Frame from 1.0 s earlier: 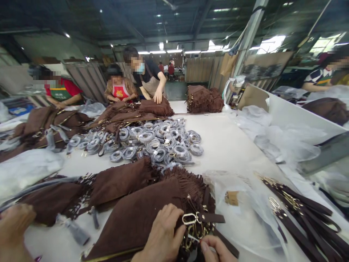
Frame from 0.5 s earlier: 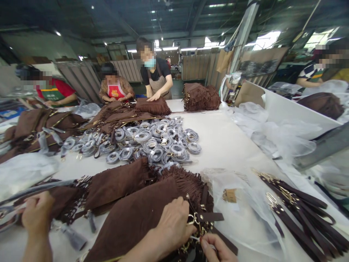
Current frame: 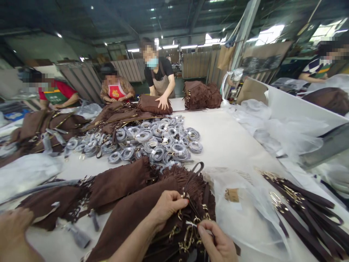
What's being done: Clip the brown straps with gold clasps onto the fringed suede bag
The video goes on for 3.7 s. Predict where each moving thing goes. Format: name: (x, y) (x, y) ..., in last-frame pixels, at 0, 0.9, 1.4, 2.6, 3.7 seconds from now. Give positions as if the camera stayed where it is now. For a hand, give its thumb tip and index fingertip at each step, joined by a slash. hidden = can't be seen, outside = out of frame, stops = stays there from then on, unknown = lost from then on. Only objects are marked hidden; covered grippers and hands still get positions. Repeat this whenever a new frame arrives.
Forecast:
brown strap with gold clasp: (190, 182) (176, 187) (184, 194) stops
left hand: (190, 202)/(180, 207) (187, 198)/(185, 202) (175, 210)/(181, 215) (169, 228)/(163, 239) (179, 222)/(183, 228)

